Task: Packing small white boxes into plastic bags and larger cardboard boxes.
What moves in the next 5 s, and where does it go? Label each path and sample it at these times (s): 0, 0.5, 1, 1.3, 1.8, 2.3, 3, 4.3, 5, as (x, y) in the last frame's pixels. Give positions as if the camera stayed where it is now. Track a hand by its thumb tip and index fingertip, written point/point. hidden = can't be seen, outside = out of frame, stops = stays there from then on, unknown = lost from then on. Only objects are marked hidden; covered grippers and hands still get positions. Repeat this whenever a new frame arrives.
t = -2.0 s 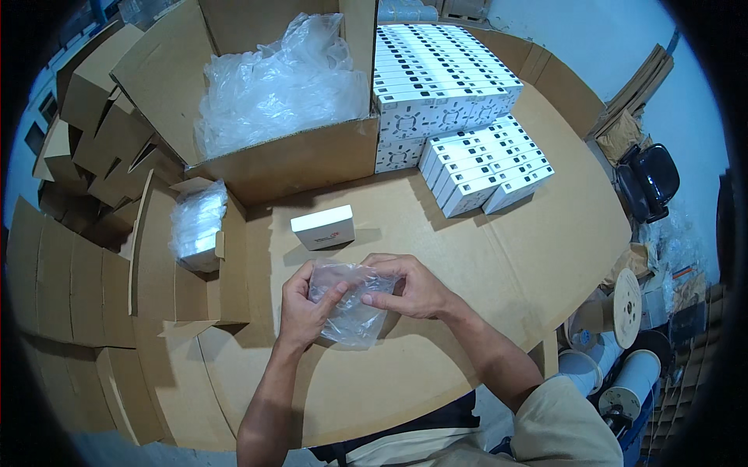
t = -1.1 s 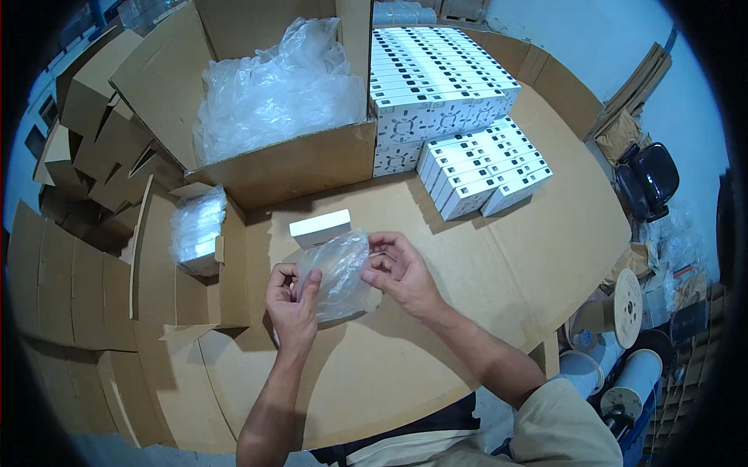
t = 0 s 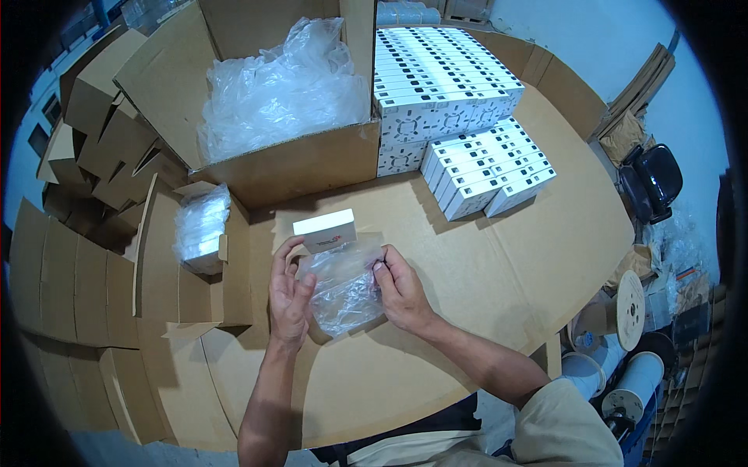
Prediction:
clear plastic bag: (345, 288) (338, 287) (346, 291) (342, 287) (341, 295) (330, 289) (339, 295) (329, 282) (330, 272)
left hand: (316, 270)/(303, 243) (313, 265)/(306, 258) (316, 273)/(320, 285) (310, 270)/(319, 281) (295, 268)/(307, 282) (287, 266)/(293, 268) (340, 281)/(312, 261) (349, 302)/(328, 278) (346, 293)/(324, 271)
right hand: (378, 263)/(369, 266) (376, 262)/(371, 263) (373, 255)/(370, 267) (372, 255)/(372, 267) (363, 253)/(358, 264) (351, 254)/(349, 260) (343, 265)/(340, 248) (325, 270)/(326, 256) (351, 234)/(347, 207)

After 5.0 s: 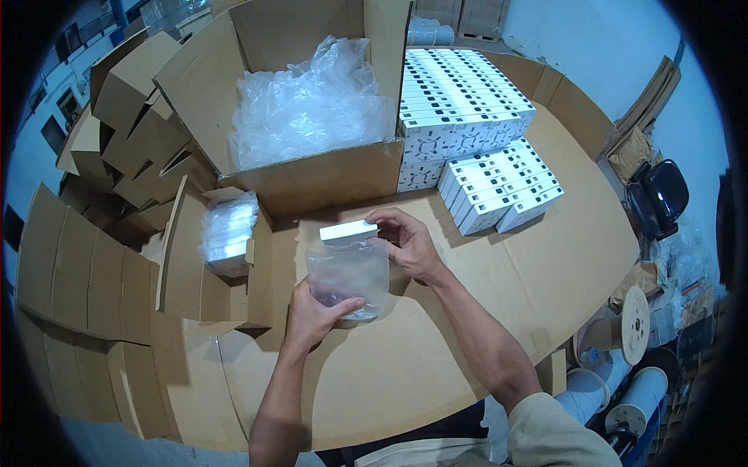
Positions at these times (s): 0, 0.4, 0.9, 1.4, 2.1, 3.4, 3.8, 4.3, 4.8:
small white box with red logo: (349, 237) (366, 230) (368, 206) (359, 222) (359, 237) (349, 265) (339, 260) (347, 275) (347, 283)
left hand: (364, 301)/(343, 279) (360, 300)/(340, 277) (360, 303)/(340, 278) (359, 300)/(336, 273) (359, 302)/(339, 275) (334, 271)/(337, 267) (322, 264)/(327, 262) (311, 261)/(325, 257) (302, 261)/(316, 252)
right hand: (371, 246)/(368, 220) (387, 238)/(384, 215) (397, 217)/(405, 211) (393, 225)/(401, 222) (389, 233)/(398, 225) (370, 242)/(369, 234) (357, 256)/(351, 250) (363, 242)/(353, 238) (370, 238)/(357, 239)

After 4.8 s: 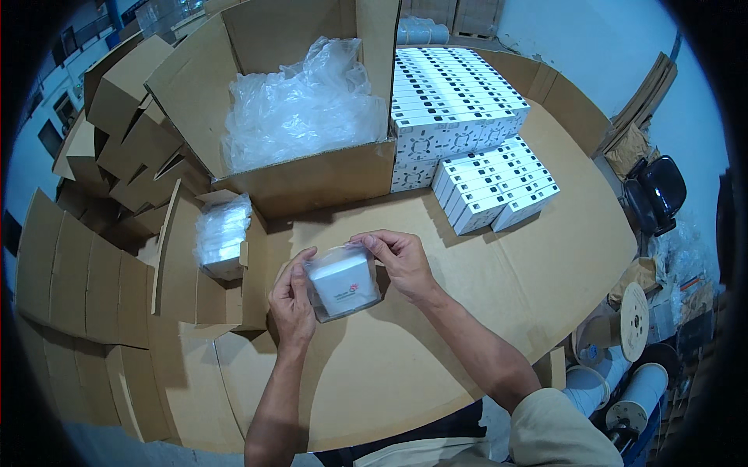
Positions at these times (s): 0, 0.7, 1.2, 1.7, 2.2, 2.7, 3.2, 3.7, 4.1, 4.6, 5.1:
clear plastic bag: (341, 281) (332, 264) (335, 271) (334, 268) (335, 261) (338, 260) (336, 258) (345, 260) (340, 262) (346, 263) (323, 233)
small white box with red logo: (342, 284) (337, 268) (338, 273) (336, 269) (338, 264) (339, 264) (340, 259) (346, 262) (341, 263) (348, 264) (328, 234)
left hand: (296, 263)/(311, 253) (309, 261)/(297, 238) (321, 272)/(321, 261) (313, 264)/(316, 266) (313, 253)/(301, 253) (314, 253)/(300, 249) (344, 281)/(341, 279) (335, 272)/(337, 262) (337, 270)/(325, 251) (347, 270)/(337, 252) (338, 322)/(301, 288)
right hand: (364, 238)/(351, 240) (353, 267)/(348, 236) (354, 267)/(345, 255) (356, 262)/(356, 261) (359, 247)/(367, 243) (356, 265)/(347, 248) (355, 263)/(351, 244) (356, 264)/(351, 247) (355, 263)/(351, 242) (370, 264)/(356, 243) (362, 239)/(359, 225)

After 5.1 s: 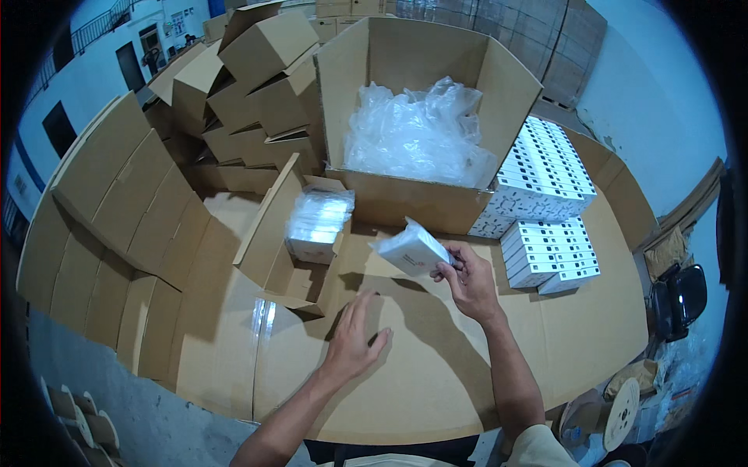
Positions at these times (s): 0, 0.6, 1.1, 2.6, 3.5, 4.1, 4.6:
clear plastic bag: (409, 250) (305, 232) (313, 239) (308, 254) stops
small white box with red logo: (413, 252) (310, 235) (319, 241) (308, 257) stops
left hand: (390, 330)/(369, 291) (388, 340)/(386, 323) (388, 339)/(386, 324) (387, 342)/(384, 326) (390, 278)/(391, 264) (386, 271)/(388, 256) (381, 272)/(385, 256)
right hand: (440, 265)/(440, 253) (344, 244)/(345, 227) (348, 248)/(349, 230) (328, 264)/(332, 249) (488, 303)/(504, 266) (548, 301)/(561, 276) (555, 310)/(563, 292)

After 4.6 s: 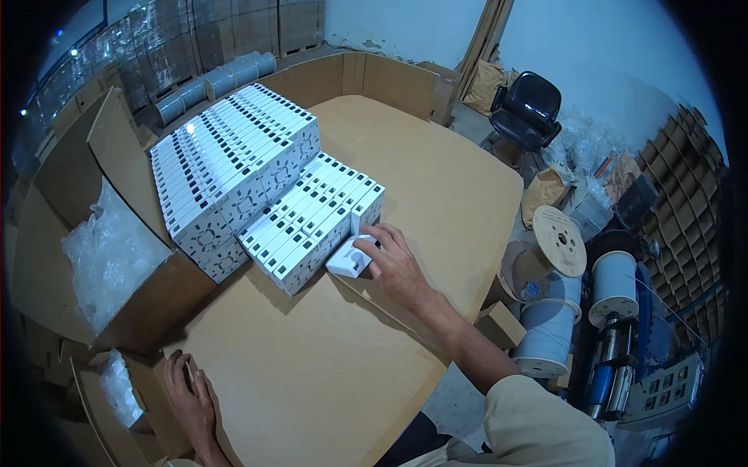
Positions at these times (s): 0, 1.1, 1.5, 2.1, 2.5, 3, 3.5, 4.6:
small white box with red logo: (352, 257) (222, 355) (185, 354) (193, 347) (191, 349) (181, 357) stops
clear plastic bag: hidden hidden hidden hidden hidden hidden (114, 212) (163, 359)
left hand: (195, 376)/(186, 359) (208, 373)/(207, 359) (184, 365)/(183, 354) (198, 366)/(182, 350) (199, 368)/(176, 349) (150, 340)/(131, 324) (121, 198)/(112, 213) (138, 372)/(141, 363)
right hand: (370, 263)/(357, 244) (245, 353)/(224, 342) (218, 361)/(195, 349) (225, 339)/(216, 317) (227, 342)/(214, 318) (254, 347)/(235, 328) (258, 360)/(241, 340) (256, 332)/(251, 324)

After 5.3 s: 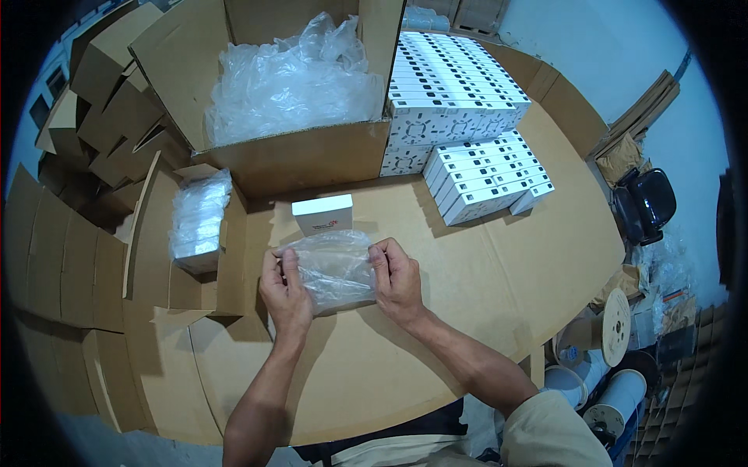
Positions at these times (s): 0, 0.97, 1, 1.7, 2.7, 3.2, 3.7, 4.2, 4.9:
clear plastic bag: (332, 271) (343, 277) (344, 277) (354, 276) (342, 282) (344, 291) (334, 289) (331, 279) (329, 283)
left hand: (292, 249)/(299, 259) (309, 255)/(317, 264) (307, 254)/(316, 263) (327, 270)/(311, 246) (307, 253)/(316, 258) (296, 255)/(306, 266) (320, 266)/(296, 250) (335, 280)/(321, 261) (335, 279)/(321, 269)
right hand: (371, 248)/(373, 258) (380, 243)/(379, 256) (381, 242)/(380, 254) (377, 250)/(374, 254) (389, 249)/(382, 262) (373, 245)/(360, 258) (370, 242)/(371, 219) (350, 248)/(348, 237) (353, 256)/(356, 249)

